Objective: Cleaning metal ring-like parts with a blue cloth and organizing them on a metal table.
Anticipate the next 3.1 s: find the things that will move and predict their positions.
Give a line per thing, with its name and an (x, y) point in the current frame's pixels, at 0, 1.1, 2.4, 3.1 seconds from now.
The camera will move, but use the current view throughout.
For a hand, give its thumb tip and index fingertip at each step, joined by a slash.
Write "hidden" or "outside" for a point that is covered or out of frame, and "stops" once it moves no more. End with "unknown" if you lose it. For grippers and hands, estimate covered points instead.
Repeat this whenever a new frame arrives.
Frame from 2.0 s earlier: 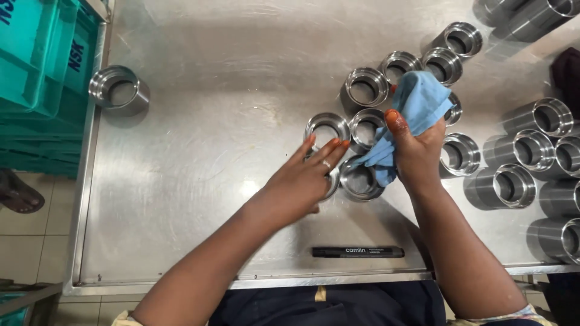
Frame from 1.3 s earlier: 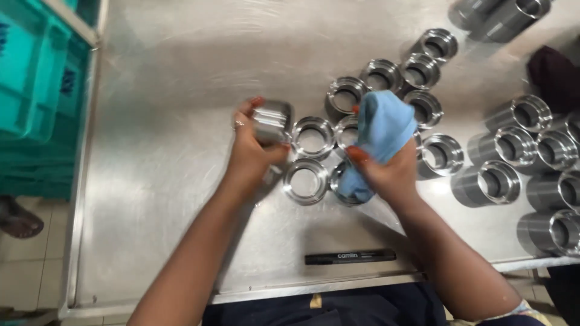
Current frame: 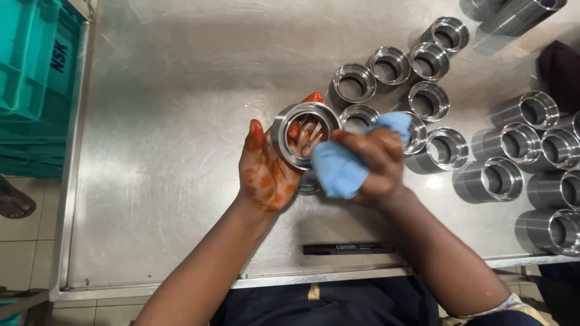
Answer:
blue cloth: (349, 163) (365, 135) (411, 162) (449, 142)
steel ring: (305, 134) (290, 134) (358, 146) (394, 126)
steel ring: (316, 129) (316, 129) (399, 134) (436, 113)
steel ring: (308, 184) (308, 184) (388, 187) (412, 165)
left hand: (251, 120)/(311, 103) (303, 132)/(309, 119) (407, 183)/(368, 141) (368, 57)/(351, 10)
right hand: (324, 165)/(326, 151) (330, 166)/(349, 110) (402, 180)/(420, 162) (434, 145)/(458, 134)

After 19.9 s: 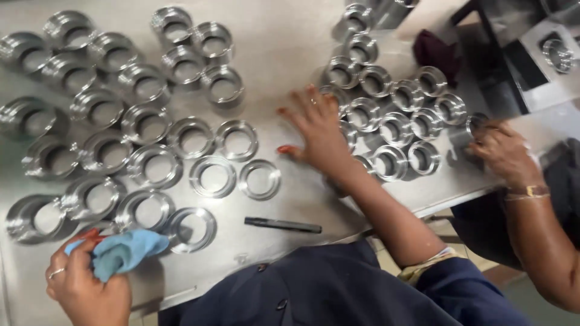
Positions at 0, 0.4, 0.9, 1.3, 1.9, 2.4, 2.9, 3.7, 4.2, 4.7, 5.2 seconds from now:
blue cloth: (125, 251) (142, 231) (163, 220) (165, 225) (161, 223) (255, 200) (272, 195) (242, 186) (286, 164) (299, 199) (371, 216)
steel ring: (260, 179) (260, 179) (260, 179) (260, 179) (260, 179) (260, 179) (260, 179) (260, 179) (260, 179) (260, 179) (246, 188)
bunch of steel rings: (385, 136) (390, 139) (422, 150) (430, 141) (430, 141) (422, 146) (412, 172) stops
bunch of steel rings: (357, 59) (357, 59) (357, 59) (356, 75) (380, 91) (373, 107) stops
left hand: (110, 258)/(103, 249) (120, 242)/(119, 229) (145, 233)/(143, 205) (147, 234)/(146, 210) (148, 230)/(142, 212) (256, 199)/(259, 188) (268, 219)/(246, 191) (224, 193)/(185, 167) (234, 191)/(224, 192) (290, 224)/(282, 204) (277, 212)/(258, 199)
right hand: (279, 154)/(276, 116) (328, 153)/(327, 132) (384, 118)/(394, 106) (335, 86)/(345, 59) (368, 113)/(389, 83) (390, 171)/(420, 145) (292, 182)/(287, 176) (259, 195)/(260, 163) (311, 123)/(309, 106) (308, 196)/(305, 193) (355, 245)/(343, 222)

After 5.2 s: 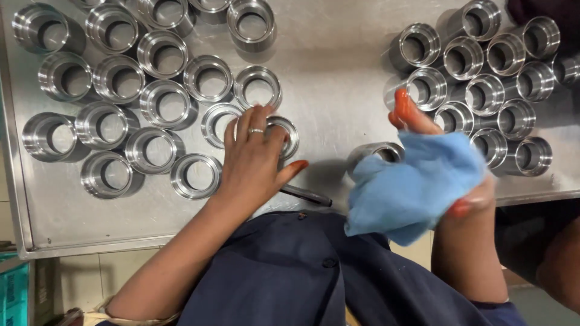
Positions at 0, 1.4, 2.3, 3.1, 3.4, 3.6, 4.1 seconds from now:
blue cloth: (412, 186) (367, 134) (355, 216) (451, 136) (336, 207) (380, 145) (330, 193)
steel ring: (279, 138) (336, 181) (354, 166) (366, 92) stops
steel ring: (257, 89) (257, 89) (257, 89) (301, 109) (376, 180) (376, 195) (328, 156)
left hand: (308, 167)/(290, 151) (341, 208)/(350, 176) (360, 208)/(365, 157) (305, 138)/(297, 121) (346, 203)/(357, 164) (356, 215)/(365, 173) (282, 146)/(333, 124)
right hand: (387, 213)/(378, 188) (330, 157)/(334, 137) (400, 135)/(348, 132) (406, 164)/(419, 131) (329, 164)/(326, 141) (342, 165)/(341, 145) (328, 204)/(332, 184)

